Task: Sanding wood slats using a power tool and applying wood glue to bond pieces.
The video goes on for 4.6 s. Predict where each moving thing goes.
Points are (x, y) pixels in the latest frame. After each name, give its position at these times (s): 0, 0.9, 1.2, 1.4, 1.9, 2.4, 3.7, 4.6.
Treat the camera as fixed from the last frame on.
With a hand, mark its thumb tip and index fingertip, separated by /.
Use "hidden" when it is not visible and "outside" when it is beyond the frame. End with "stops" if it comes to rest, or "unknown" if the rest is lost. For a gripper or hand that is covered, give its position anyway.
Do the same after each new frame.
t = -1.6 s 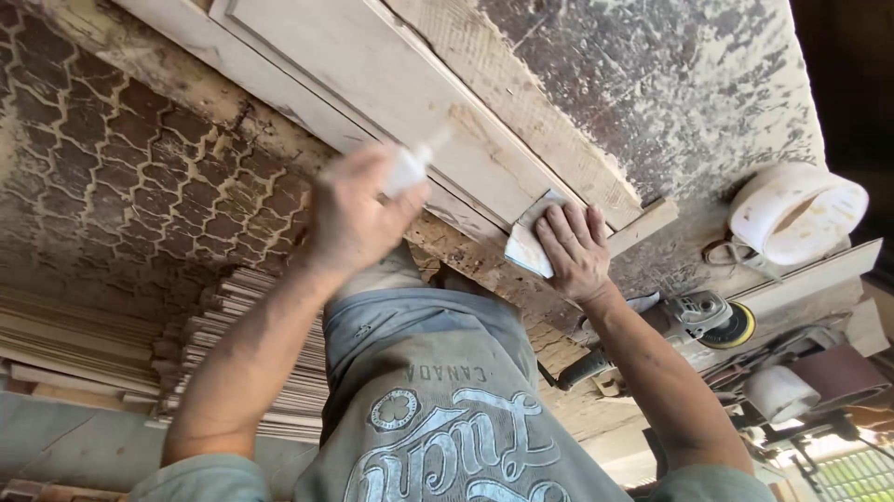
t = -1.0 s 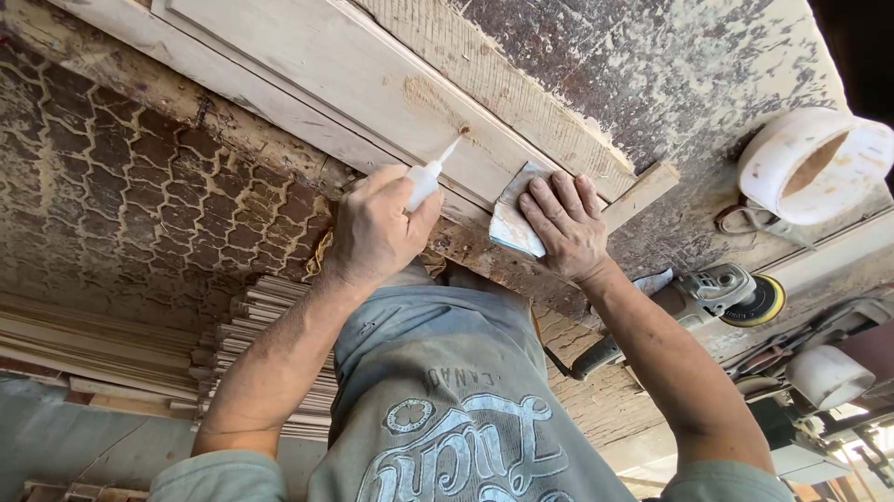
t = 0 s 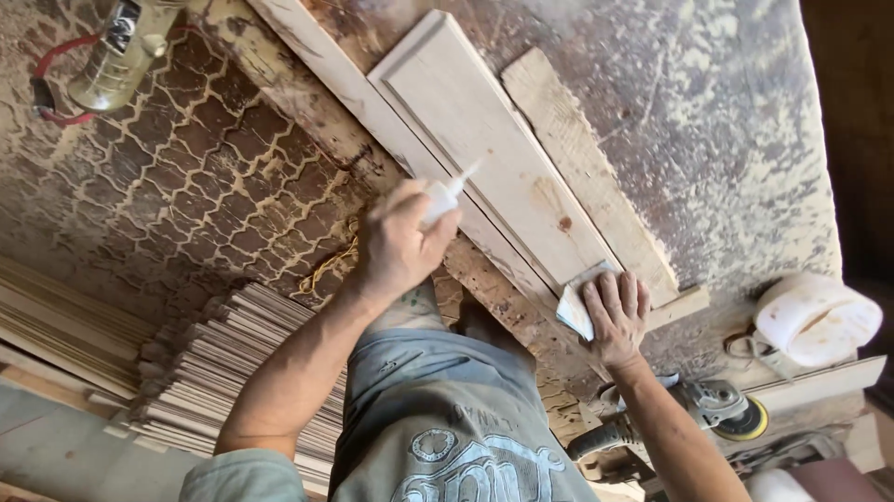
small white glue bottle: (439, 201) (393, 227) (391, 284) (432, 298) (561, 354) (643, 360) (639, 322) (639, 322)
folded pale blue sandpaper: (585, 301) (547, 264) (489, 171) (548, 278) (675, 360) stops
olive power sander with red cord: (123, 49) (123, 49) (123, 49) (123, 49) (123, 49) (123, 49) (377, 292) (196, 196)
left hand: (456, 205)/(439, 219) (420, 254)/(406, 244) (456, 373)/(456, 344) (511, 393)/(509, 377) (613, 443)/(619, 423) (491, 341)/(491, 317) (245, 357)/(260, 297) (181, 378)/(181, 255)
right hand: (571, 336)/(584, 282) (548, 279)/(555, 239) (519, 213)/(523, 170) (563, 312)/(587, 286) (599, 427)/(610, 408) (665, 400)/(686, 403) (388, 394)/(372, 212) (37, 370)/(87, 264)

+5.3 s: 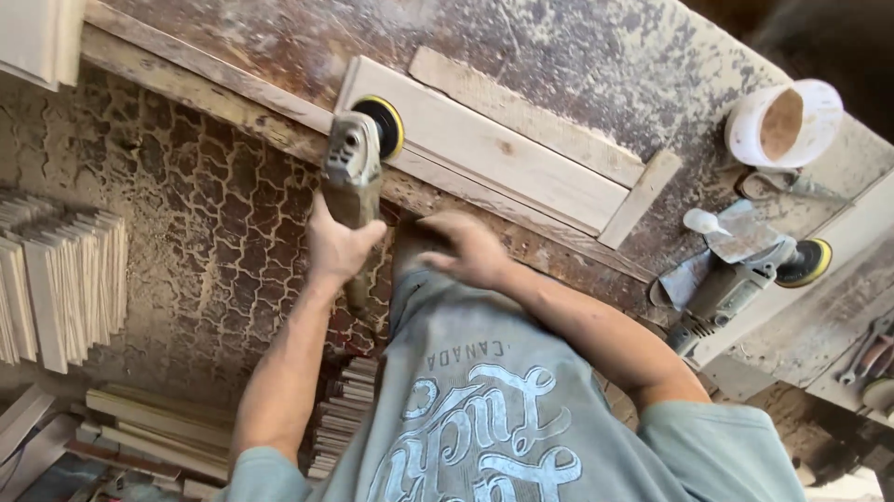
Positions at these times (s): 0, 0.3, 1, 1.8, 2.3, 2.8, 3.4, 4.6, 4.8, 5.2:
olive power sander with red cord: (353, 179) (373, 144) (496, 203) (363, 135) (539, 205) (513, 197) (498, 195) (586, 247) (556, 238) (393, 165)
left hand: (381, 226)/(351, 196) (389, 188)/(348, 151) (473, 241)/(451, 204) (380, 181)/(338, 142) (511, 250)/(490, 206) (488, 242)/(463, 198) (473, 239)/(451, 205) (542, 282)/(534, 253) (520, 277)/(507, 245) (392, 206)/(364, 173)
right hand: (421, 258)/(422, 218) (577, 250)/(600, 214) (576, 259)/(598, 221) (579, 259)/(603, 222) (623, 248)/(661, 218) (625, 209)/(636, 204) (645, 184)/(642, 196) (625, 196)/(644, 203) stops

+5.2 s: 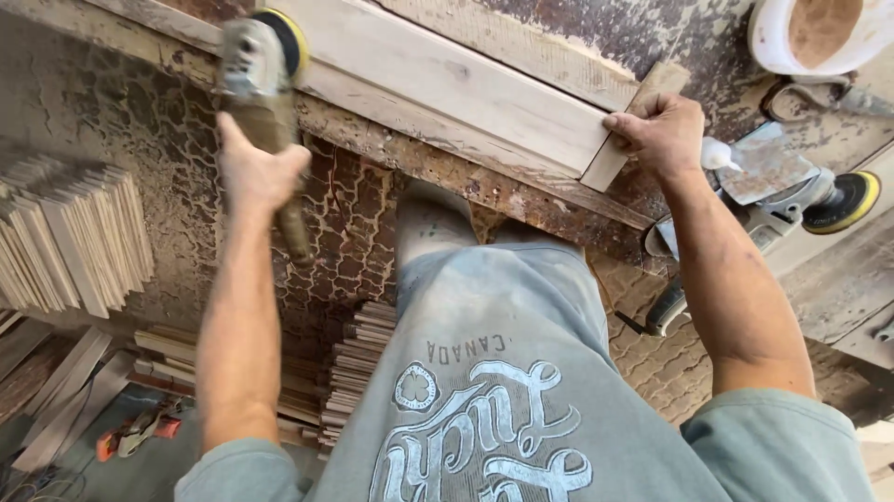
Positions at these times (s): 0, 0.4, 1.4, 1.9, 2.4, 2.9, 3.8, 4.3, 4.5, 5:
olive power sander with red cord: (261, 105) (495, 219) (198, 263) (301, 296) (278, 255) (248, 204) (291, 213) (306, 279) (309, 306) (274, 301)
pale wooden slat with central knot: (440, 84) (440, 84) (367, 99) outside hidden hidden hidden hidden hidden hidden
pale wooden slat with crack and end knot: (831, 244) (831, 244) (831, 244) (831, 244) (831, 244) (871, 206) (846, 222) (381, 46) (389, 55) (384, 48)
left hand: (297, 156)/(257, 116) (472, 252)/(461, 211) (241, 264)/(234, 265) (323, 289)/(330, 293) unknown
right hand: (610, 117)/(633, 127) (606, 135)/(625, 139) (402, 109)/(431, 85) outside (178, 206)/(189, 183) (770, 283)/(770, 295) (822, 302)/(811, 330) (526, 106)/(574, 101) (516, 117)/(570, 100) (493, 162)/(482, 159)

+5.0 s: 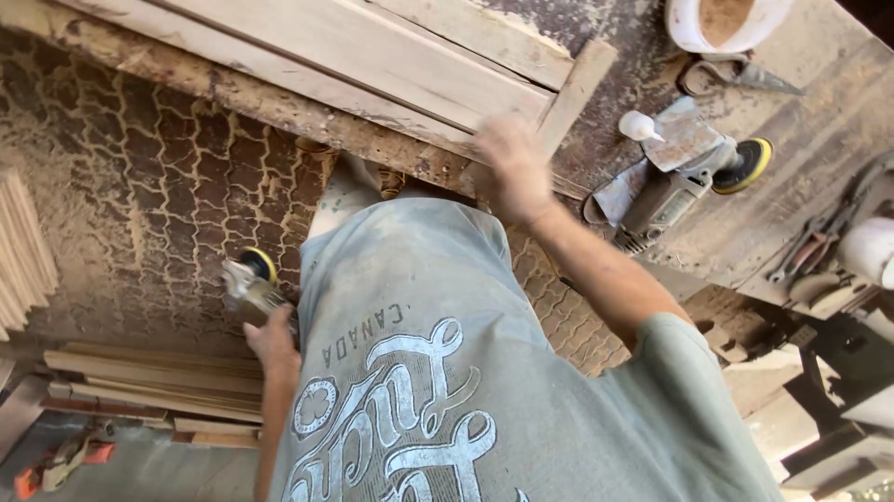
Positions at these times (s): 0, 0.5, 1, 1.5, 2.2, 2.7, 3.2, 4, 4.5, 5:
small white glue bottle: (637, 127) (637, 127) (637, 127) (637, 127) (637, 127) (694, 114) (511, 144) (477, 146) (478, 145) (469, 153)
olive power sander with red cord: (258, 296) (181, 157) (41, 166) outside outside (119, 55) stops
left hand: (286, 309)/(263, 309) (226, 188)/(169, 152) (60, 183)/outside outside (53, 27)/outside outside (548, 142)/(542, 126) (491, 141)/(476, 151) (487, 138)/(470, 157) (474, 154)/(462, 160)
right hand: (483, 147)/(473, 144) (494, 171)/(511, 142) (196, 265)/(200, 212) (112, 300)/(104, 263) (466, 212)/(486, 190) (695, 107)/(739, 99) (681, 101)/(696, 76) outside outside (738, 21)/(741, 38)

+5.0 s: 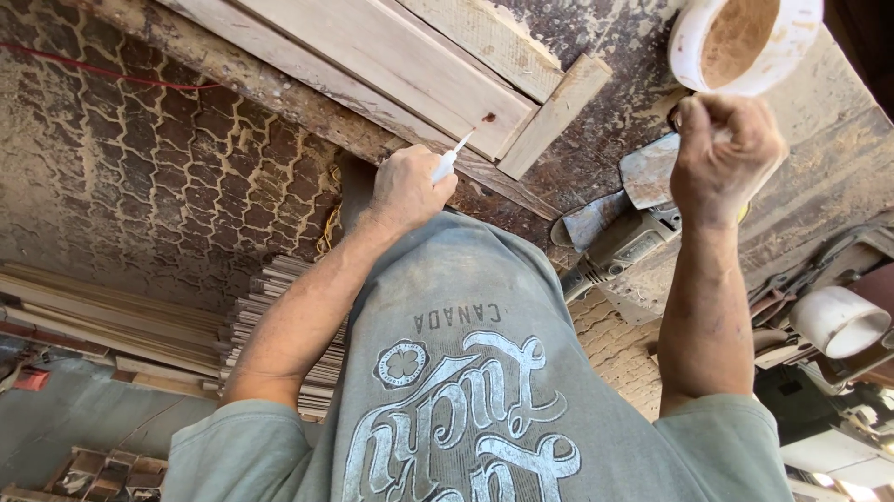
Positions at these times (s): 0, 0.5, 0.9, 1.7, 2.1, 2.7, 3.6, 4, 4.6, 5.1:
small white glue bottle: (444, 166) (391, 136) (387, 130) (456, 19) (454, 21) (486, 40) (474, 31) (484, 38) (515, 70) (559, 153)
folded pale blue sandpaper: (651, 172) (651, 172) (651, 172) (728, 151) (707, 170) (614, 164) (553, 121) (492, 117) (512, 102) (631, 185)
left hand: (448, 174)/(436, 178) (399, 144)/(389, 155) (401, 141)/(387, 145) (480, 26)/(468, 27) (480, 36)/(476, 19) (508, 53)/(501, 38) (512, 56)/(498, 27) (519, 64)/(504, 33) (537, 97)/(536, 71) (564, 166)/(551, 161)
right hand: (695, 94)/(695, 110) (595, 140)/(598, 145) (520, 137)/(523, 137) (718, 158)/(743, 133) (690, 198)/(724, 143) (617, 177)/(633, 160) (544, 135)/(572, 114) (534, 139)/(557, 123) (520, 143)/(539, 100) (626, 190)/(650, 174)

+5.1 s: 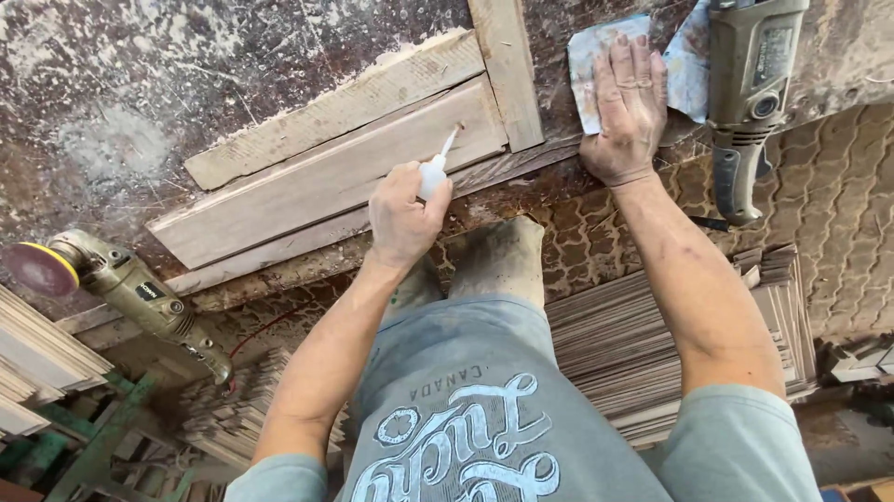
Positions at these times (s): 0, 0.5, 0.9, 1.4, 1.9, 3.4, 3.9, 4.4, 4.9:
small white glue bottle: (432, 176) (428, 191) (378, 208) (464, 179) (563, 67) (533, 62) stops
folded pale blue sandpaper: (605, 70) (609, 62) outside outside stops
olive power sander with red cord: (140, 291) (140, 291) (140, 291) (140, 291) (140, 291) (218, 346) (189, 292) (385, 226) (418, 202)
left hand: (444, 182)/(430, 189) (435, 192)/(426, 205) (400, 222)/(386, 210) (457, 225)/(441, 218) (191, 321)/(167, 330) (209, 371)/(180, 368) (221, 309)/(175, 309) (398, 279)/(359, 255) (422, 262)/(385, 238)
right hand: (590, 92)/(596, 51) (586, 98)/(599, 47) (579, 44)/outside (449, 190)/(460, 172) (539, 90)/(596, 46) (332, 372)/(294, 337) (376, 258)/(359, 233) (471, 151)/(482, 146) (473, 137)/(479, 136)

